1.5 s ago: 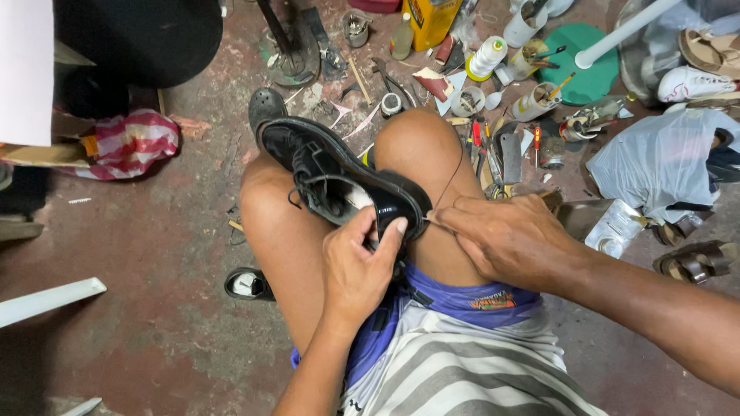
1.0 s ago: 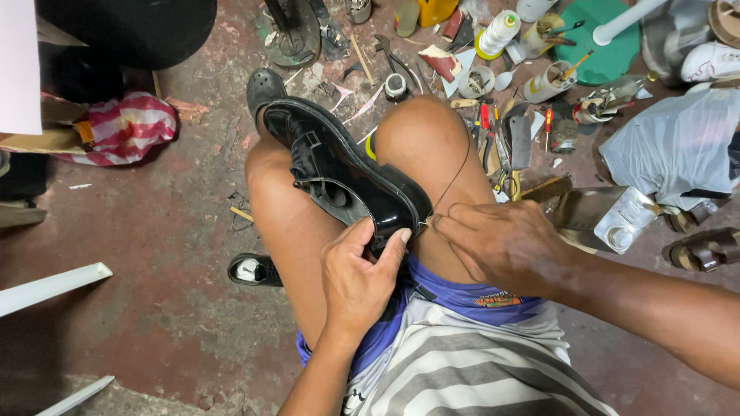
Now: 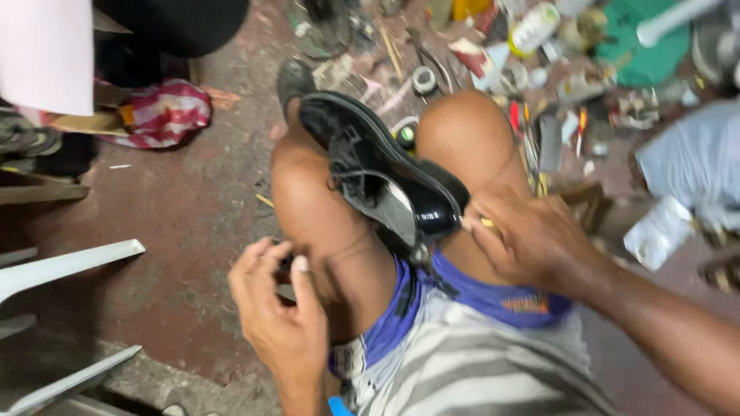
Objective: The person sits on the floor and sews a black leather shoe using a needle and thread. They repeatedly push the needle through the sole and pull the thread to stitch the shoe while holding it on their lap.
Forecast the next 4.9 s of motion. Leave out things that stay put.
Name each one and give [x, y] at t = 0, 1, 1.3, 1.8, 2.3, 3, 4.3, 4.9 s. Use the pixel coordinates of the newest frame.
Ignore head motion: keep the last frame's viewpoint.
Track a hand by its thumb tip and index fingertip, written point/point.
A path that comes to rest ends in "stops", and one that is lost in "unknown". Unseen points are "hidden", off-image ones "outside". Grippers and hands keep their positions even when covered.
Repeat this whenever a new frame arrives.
black leather shoe: [384, 171] [390, 168] [390, 170] [389, 169] [391, 177] [394, 170] [394, 178] [394, 185]
stitching awl needle: [480, 222] [488, 226] [488, 226] [488, 225] [463, 236] [463, 228] [481, 240] [476, 240]
black sewing thread: [341, 252] [511, 171] [509, 167] [509, 168] [500, 180] [499, 172] [511, 181] [497, 185]
left hand: [303, 262]/[295, 247] [415, 231]/[410, 219] [391, 232]/[387, 234] [420, 262]/[409, 252] [377, 214]/[390, 224] [407, 231]/[402, 244] [435, 228]/[432, 228] [413, 231]/[419, 220]
right hand: [471, 228]/[477, 220] [474, 231]/[478, 223] [475, 232]/[479, 222] [474, 231]/[478, 221] [463, 248]/[475, 242] [479, 253]/[479, 237] [501, 252]/[506, 243] [505, 247]/[534, 235]

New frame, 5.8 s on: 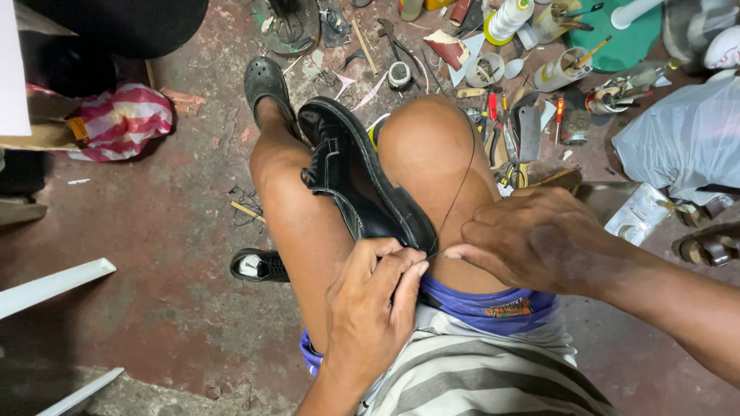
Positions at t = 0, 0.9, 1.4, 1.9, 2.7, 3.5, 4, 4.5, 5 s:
black leather shoe: [361, 179] [369, 184] [365, 180] [351, 189] [363, 187] [374, 194] [380, 210] [417, 208] [370, 197]
stitching awl needle: [445, 253] [462, 256] hidden hidden [458, 250] [460, 251] [464, 256] [467, 252] [470, 246]
black sewing thread: [460, 188] [477, 192] [479, 184] [474, 185] [468, 187] [332, 265] [300, 265] [343, 249] [304, 255]
left hand: [421, 265]/[418, 255] [383, 287]/[374, 254] [442, 285]/[418, 231] [438, 290]/[392, 214] [368, 246]/[378, 226] [281, 272]/[267, 281] [387, 264]/[391, 248] [419, 259]/[418, 254] [391, 249]/[374, 256]
right hand: [456, 255]/[488, 245] [459, 265]/[453, 251] [441, 268]/[433, 256] [500, 196]/[486, 169] [436, 278]/[423, 212] [423, 270]/[425, 223] [436, 270]/[433, 213] unknown

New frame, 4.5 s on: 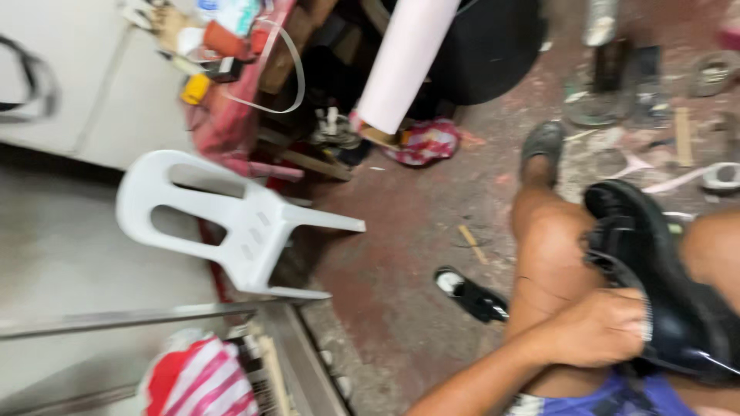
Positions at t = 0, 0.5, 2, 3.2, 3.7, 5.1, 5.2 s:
black leather shoe: [653, 283] [603, 249] [616, 234] [605, 235] [601, 231] [602, 223] [603, 220]
stitching awl needle: [719, 355] [739, 347] hidden [714, 335] [704, 320] [664, 314] [667, 313]
black sewing thread: [538, 287] [507, 272] [512, 275] outside outside stops
left hand: [632, 336]/[631, 331] [606, 308]/[584, 305] [607, 283]/[611, 296] [636, 308]/[602, 311] [648, 310]/[619, 312] [641, 313]/[630, 310] [625, 315]/[619, 309]

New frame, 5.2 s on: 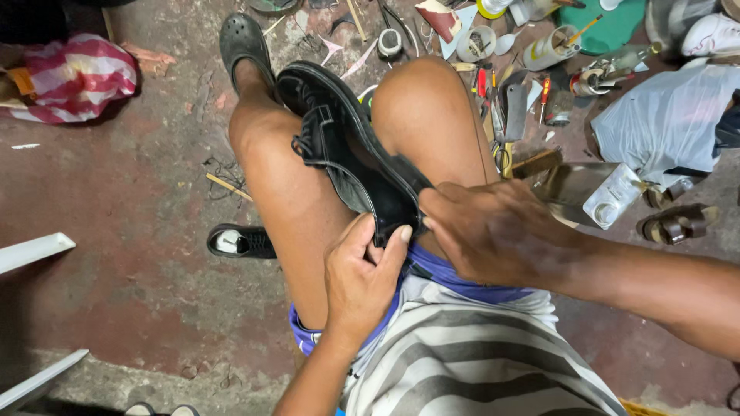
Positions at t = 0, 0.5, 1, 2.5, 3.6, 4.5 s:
black leather shoe: [353, 150] [353, 163] [363, 161] [363, 169] [387, 138] [372, 147]
stitching awl needle: [423, 222] [447, 221] [459, 219] [487, 195] [487, 249] hidden
black sewing thread: [479, 150] [280, 272] [338, 246] [457, 226] [488, 168] [455, 172]
left hand: [398, 235]/[393, 232] [360, 243]/[362, 230] [321, 235]/[335, 242] [384, 225]/[392, 219] [403, 239]/[404, 191] [458, 255]/[402, 168]
right hand: [434, 228]/[446, 220] [448, 227]/[460, 218] [452, 227]/[458, 215] [467, 228]/[523, 197] [475, 264]/[475, 242] [594, 115]/[579, 102]

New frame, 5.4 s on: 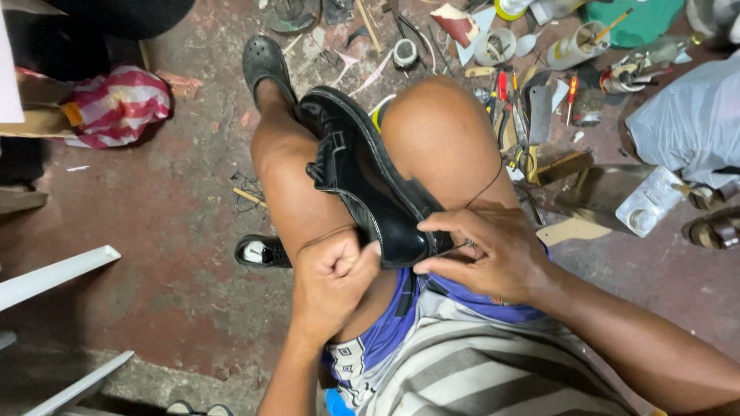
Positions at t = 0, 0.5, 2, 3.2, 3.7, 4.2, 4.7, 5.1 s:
stitching awl needle: [465, 244] [467, 242] [541, 204] [508, 215] [422, 222] [440, 221] [459, 221] [445, 229]
black sewing thread: [486, 188] [334, 253] [478, 248] [479, 179] stops
left hand: [371, 248]/[335, 272] [295, 256]/[280, 250] [390, 248]/[381, 250] [396, 249]/[401, 255] [405, 261]/[395, 264] [383, 240]/[397, 225] [405, 242]/[402, 239] [411, 243]/[388, 264]
right hand: [422, 270]/[427, 220] [428, 269]/[431, 221] [535, 216]/[531, 243] [492, 233]/[497, 250] [398, 231]/[425, 236] [420, 184]/[429, 198] [505, 241]/[479, 211] [484, 265]/[444, 221]

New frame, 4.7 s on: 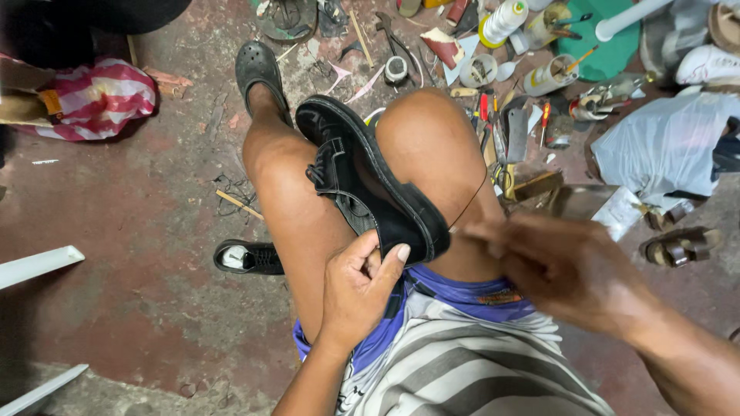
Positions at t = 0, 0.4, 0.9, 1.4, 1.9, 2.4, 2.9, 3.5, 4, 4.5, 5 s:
black leather shoe: [370, 179] [365, 182] [357, 181] [363, 184] [364, 172] [365, 163] [397, 164] [379, 174] [374, 179] [378, 173] [377, 172]
stitching awl needle: [460, 230] [447, 237] [442, 243] [438, 250] [442, 244] [427, 243] [472, 212] [463, 216] [445, 220] stops
black sewing thread: [469, 202] [469, 202] [469, 202] [469, 202] [469, 202] [469, 202] [341, 246] [354, 224] [486, 176] [483, 172] [485, 168]
left hand: [406, 250]/[402, 247] [412, 250]/[389, 271] [416, 251]/[393, 270] [405, 254]/[402, 258] [413, 255]/[402, 263] [411, 248]/[402, 254] [305, 252]/[299, 247] [356, 241]/[363, 248] [392, 233]/[393, 225] [400, 232]/[407, 223] [398, 239]/[402, 234]
right hand: [502, 249]/[479, 221] [483, 272]/[446, 230] [481, 279]/[459, 255] [469, 269]/[443, 250] [463, 250]/[457, 243] [435, 250]/[441, 238] [459, 214]/[464, 208] [450, 222]/[453, 217] [449, 226]/[456, 215] [452, 226]/[460, 214] [474, 226]/[459, 210]

